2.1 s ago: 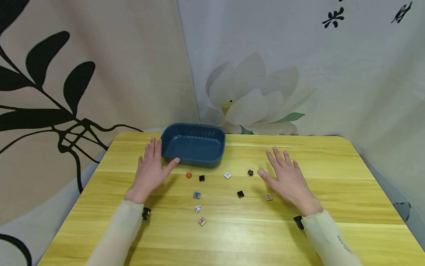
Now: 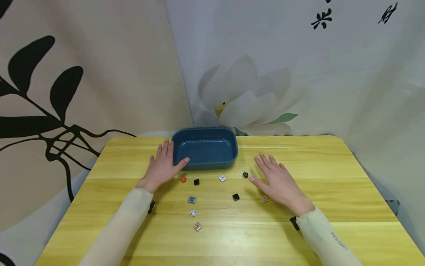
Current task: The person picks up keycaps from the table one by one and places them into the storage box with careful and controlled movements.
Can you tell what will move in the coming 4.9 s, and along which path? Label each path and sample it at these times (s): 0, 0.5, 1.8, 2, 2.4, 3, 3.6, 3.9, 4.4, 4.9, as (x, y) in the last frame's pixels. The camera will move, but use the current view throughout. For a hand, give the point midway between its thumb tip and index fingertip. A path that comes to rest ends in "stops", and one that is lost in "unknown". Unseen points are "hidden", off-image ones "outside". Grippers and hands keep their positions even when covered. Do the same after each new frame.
pale gray keycap: hidden (270, 189) (255, 169) (251, 163) (238, 154) (224, 150) (225, 150) (223, 156) (225, 157) (228, 158)
right hand: (249, 167) (264, 183) (249, 170) (244, 163) (232, 155) (218, 151) (218, 151) (217, 152) (219, 149) (231, 157)

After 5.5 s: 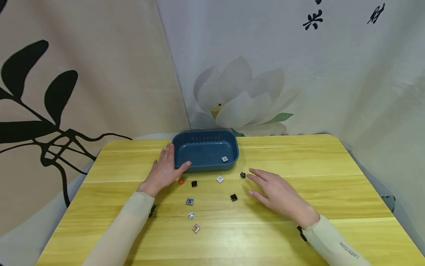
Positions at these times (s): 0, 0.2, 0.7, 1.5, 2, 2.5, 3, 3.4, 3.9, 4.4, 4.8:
pinkish keycap: (261, 199) (261, 199) (261, 199) (259, 196) (253, 182) (238, 164) (221, 152) (214, 152) (212, 154) stops
right hand: (244, 184) (246, 193) (251, 198) (253, 196) (246, 183) (230, 166) (215, 155) (209, 154) (205, 155) (204, 151) (216, 144)

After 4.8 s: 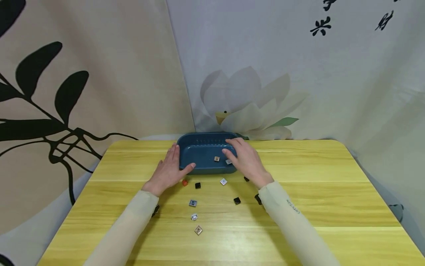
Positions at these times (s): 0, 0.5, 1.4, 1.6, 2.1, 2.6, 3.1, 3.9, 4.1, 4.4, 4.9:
small dark keycap: (246, 179) (246, 179) (246, 179) (247, 180) (248, 182) (251, 180) (250, 174) (230, 159) (224, 158) (221, 157) hidden
right hand: (221, 146) (236, 156) (237, 180) (238, 182) (243, 184) (244, 180) (242, 176) (222, 161) (217, 159) (214, 159) (211, 159)

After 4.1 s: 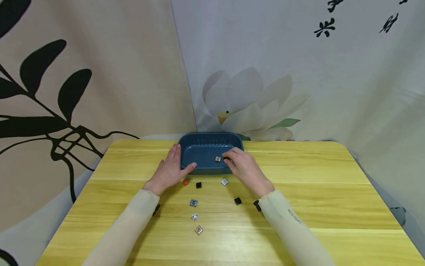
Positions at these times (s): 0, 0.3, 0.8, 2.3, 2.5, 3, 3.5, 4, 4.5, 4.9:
small dark keycap: (226, 158) (222, 157) hidden (212, 163) stops
right hand: (219, 160) (215, 159) (212, 159) (218, 179) (218, 187) (219, 199) (224, 205) (231, 207) (233, 206) (233, 201)

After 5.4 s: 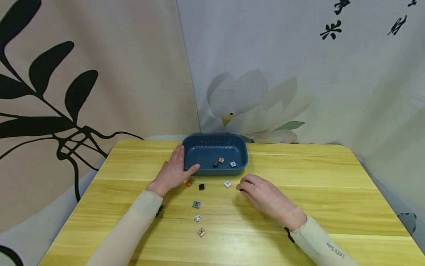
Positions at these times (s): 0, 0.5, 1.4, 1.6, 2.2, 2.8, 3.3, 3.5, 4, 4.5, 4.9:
black square keycap: (242, 190) (241, 185) (237, 168) (234, 164) (225, 162) (225, 160) (225, 162) stops
right hand: (235, 191) (234, 186) (229, 170) (226, 167) (219, 162) (218, 161) (218, 159) (219, 158) (219, 162) (216, 178) (212, 190)

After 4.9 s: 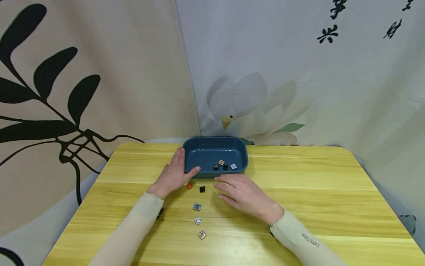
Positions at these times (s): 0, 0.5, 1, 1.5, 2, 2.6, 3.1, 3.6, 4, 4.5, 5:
white keycap: hidden hidden hidden hidden hidden (231, 197) (231, 196) (231, 184) (232, 173) (230, 164) (230, 162)
right hand: (213, 192) (214, 197) (217, 197) (221, 195) (227, 196) (227, 197) (224, 196) (223, 183) (225, 174) (223, 164) (223, 162)

